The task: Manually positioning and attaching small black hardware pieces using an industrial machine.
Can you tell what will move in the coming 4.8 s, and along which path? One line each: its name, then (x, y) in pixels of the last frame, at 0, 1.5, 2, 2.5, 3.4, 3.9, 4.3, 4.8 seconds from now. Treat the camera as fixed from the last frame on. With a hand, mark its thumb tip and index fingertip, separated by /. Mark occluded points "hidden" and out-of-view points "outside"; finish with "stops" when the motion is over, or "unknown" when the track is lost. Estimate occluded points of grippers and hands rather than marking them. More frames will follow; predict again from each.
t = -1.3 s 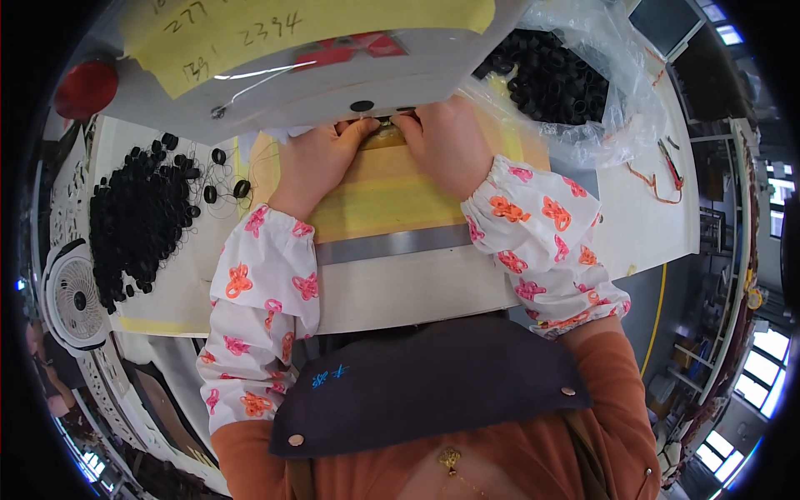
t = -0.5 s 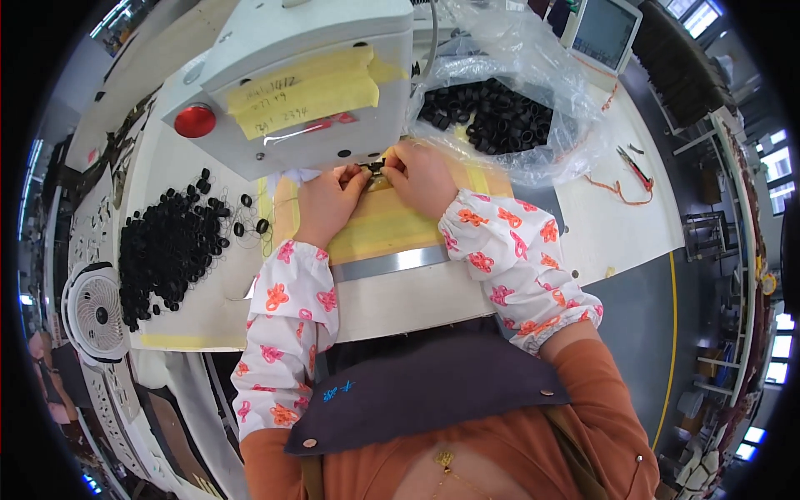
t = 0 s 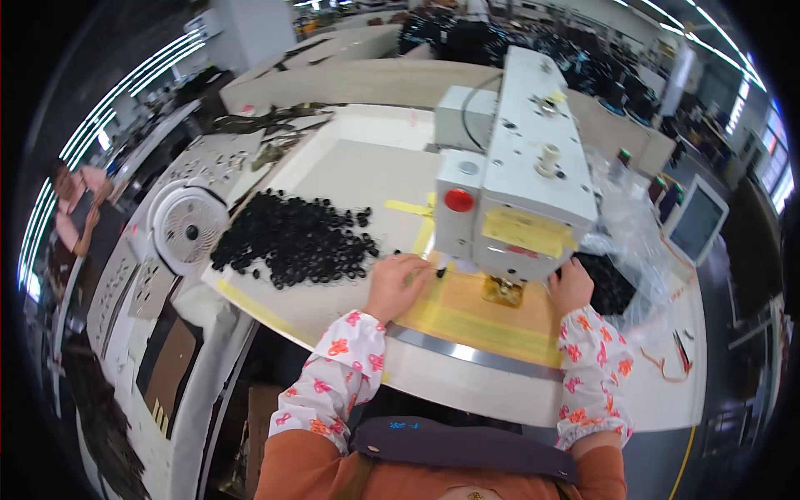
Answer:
black elastic loop: hidden (504, 323) (507, 322) (512, 314) (494, 297) (497, 292) stops
left hand: (424, 273)/(424, 267) (496, 311)/(490, 295) (489, 289)/(487, 287) (508, 303)/(496, 306) (489, 303)/(490, 294) (492, 297)/(485, 292) (492, 290)/(485, 287) (492, 286)/(488, 281)
right hand: (551, 272)/(560, 266) (509, 328)/(507, 313) (509, 326)/(509, 314) (513, 321)/(515, 303) (499, 305)/(504, 297) (505, 298)/(511, 293) (509, 293)/(513, 291) (510, 292)/(514, 293)

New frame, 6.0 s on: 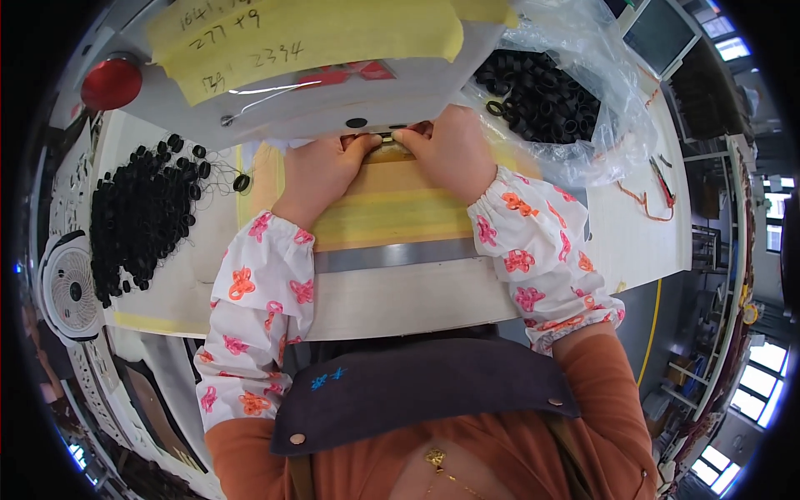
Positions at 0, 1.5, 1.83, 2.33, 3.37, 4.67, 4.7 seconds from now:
black elastic loop: (386, 136) (398, 143) (406, 144) (379, 147) (381, 144) (360, 142) (338, 146)
left hand: (368, 139)/(361, 136) (392, 158)/(393, 138) (393, 158)/(387, 147) (370, 153)/(359, 142) (366, 141)/(356, 134) (329, 140)/(319, 153) (308, 143)/(301, 158)
right hand: (400, 134)/(413, 130) (411, 142)/(413, 136) (413, 150)/(419, 146) (394, 146)/(399, 139) (399, 139)/(406, 135) (420, 120)/(426, 115) (429, 114)/(436, 110)

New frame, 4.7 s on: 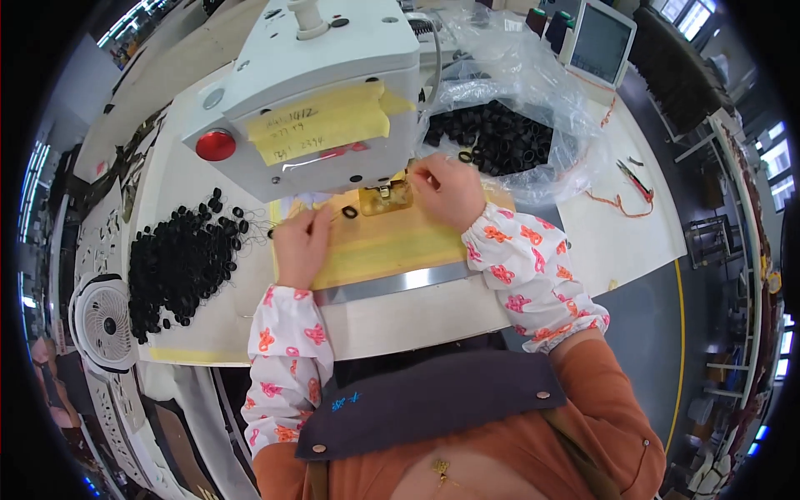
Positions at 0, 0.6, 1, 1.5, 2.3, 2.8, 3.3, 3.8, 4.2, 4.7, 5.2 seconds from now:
black elastic loop: (350, 211) (332, 220) (320, 226) stops
black elastic loop: hidden hidden hidden (410, 218) (387, 217) (384, 220) (381, 218) (379, 216) (377, 215) (375, 206) (373, 204)
left hand: (327, 210)/(322, 223) (360, 217)/(354, 207) (378, 209)/(365, 196) (377, 210)/(366, 199) (382, 232)/(378, 217) (383, 231)/(375, 221) (401, 227)/(388, 224) (396, 222)/(384, 222) (373, 224)/(370, 214) (369, 213)/(362, 212) (360, 206)/(355, 200)
right hand: (417, 178)/(422, 173) (460, 158)/(456, 154) (420, 199)/(414, 192) (406, 217)/(399, 213) (395, 225)/(396, 213) (392, 223)/(393, 213) (402, 227)/(398, 212) (400, 223)/(387, 213) (386, 220)/(391, 212) (384, 205)/(386, 199) (383, 201)/(387, 198)

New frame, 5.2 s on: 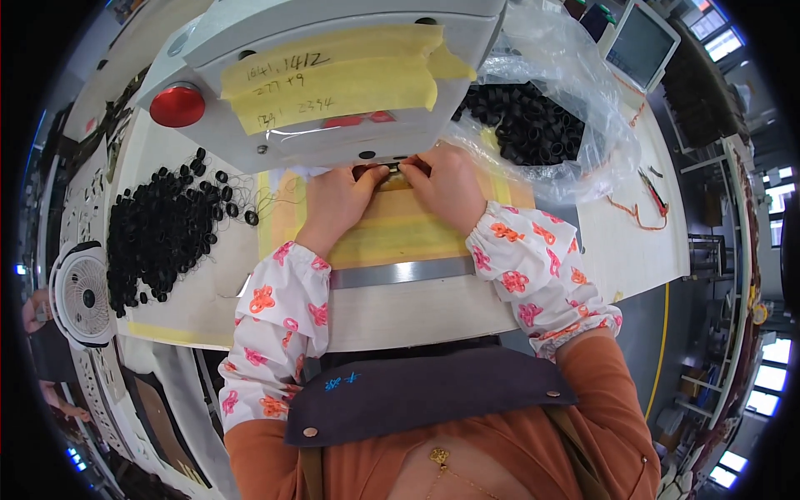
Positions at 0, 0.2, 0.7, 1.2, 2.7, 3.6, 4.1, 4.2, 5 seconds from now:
black elastic loop: hidden hidden hidden hidden (387, 190) (396, 171) stops
left hand: (377, 168)/(371, 161) (379, 168)/(371, 161) (380, 172)/(373, 165) (380, 171)/(372, 165) (387, 197)/(391, 179) (385, 171)/(368, 177) stops
right hand: (407, 165)/(412, 163) (408, 165)/(413, 164) (406, 167)/(411, 165) (407, 165)/(410, 160) (398, 192)/(405, 188) (407, 173)/(414, 169) stops

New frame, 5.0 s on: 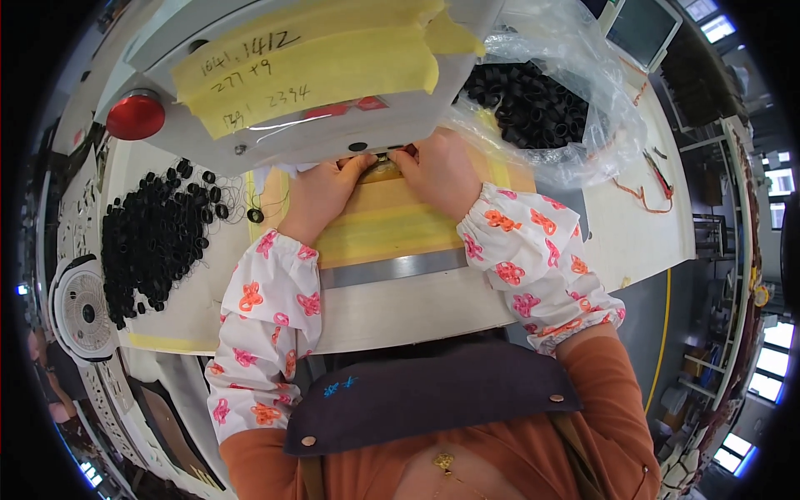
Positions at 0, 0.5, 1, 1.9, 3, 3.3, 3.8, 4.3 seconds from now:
black elastic loop: (382, 157) (385, 148) (350, 175) (321, 161) hidden hidden hidden hidden
black elastic loop: hidden hidden hidden hidden (400, 155) (384, 164) (375, 188) (384, 161)
left hand: (374, 156)/(359, 164) (377, 149)/(361, 153) (331, 175)/(320, 189) (396, 165)/(366, 120) (371, 166)/(370, 165) (392, 178)/(383, 175) (392, 196)/(377, 194) (385, 170)/(376, 160)
right hand: (397, 153)/(405, 150) (400, 148)/(407, 142) (426, 132)/(434, 132) (486, 102)/(482, 79) (411, 158)/(405, 148) (399, 177)/(397, 161) (401, 196)/(393, 186) (399, 166)/(402, 154)

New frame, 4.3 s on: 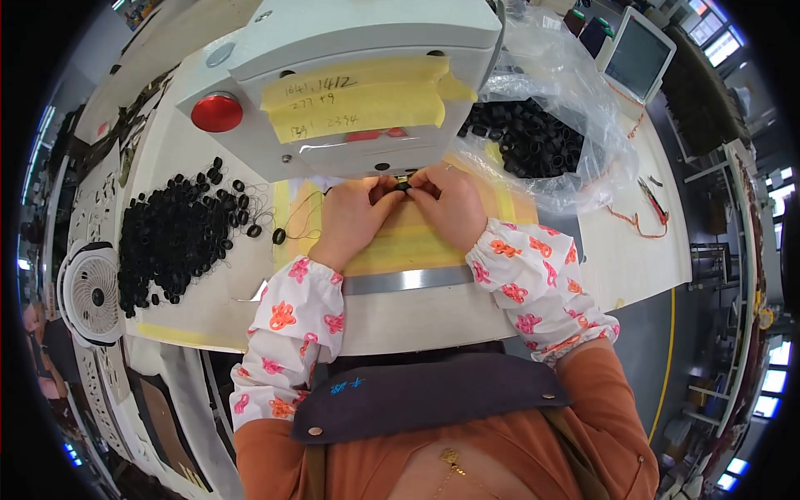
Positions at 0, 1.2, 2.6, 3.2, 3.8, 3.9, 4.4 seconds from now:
black elastic loop: (402, 186) (402, 183) (312, 207) (312, 207) (312, 207) (312, 207) hidden
black elastic loop: hidden hidden (419, 172) (434, 210) (423, 188) (403, 197) (402, 188)
left hand: (401, 195)/(393, 186) (389, 183)/(385, 180) (390, 188)/(387, 187) (412, 186)/(415, 180) (407, 199)/(407, 189) (400, 202)/(399, 188) (394, 192)/(384, 191)
right hand: (414, 192)/(417, 181) (415, 181)/(421, 179) (426, 172)/(434, 170) (428, 217)/(429, 214) (424, 190)/(426, 192) (411, 192)/(417, 198) (413, 192)/(418, 185)

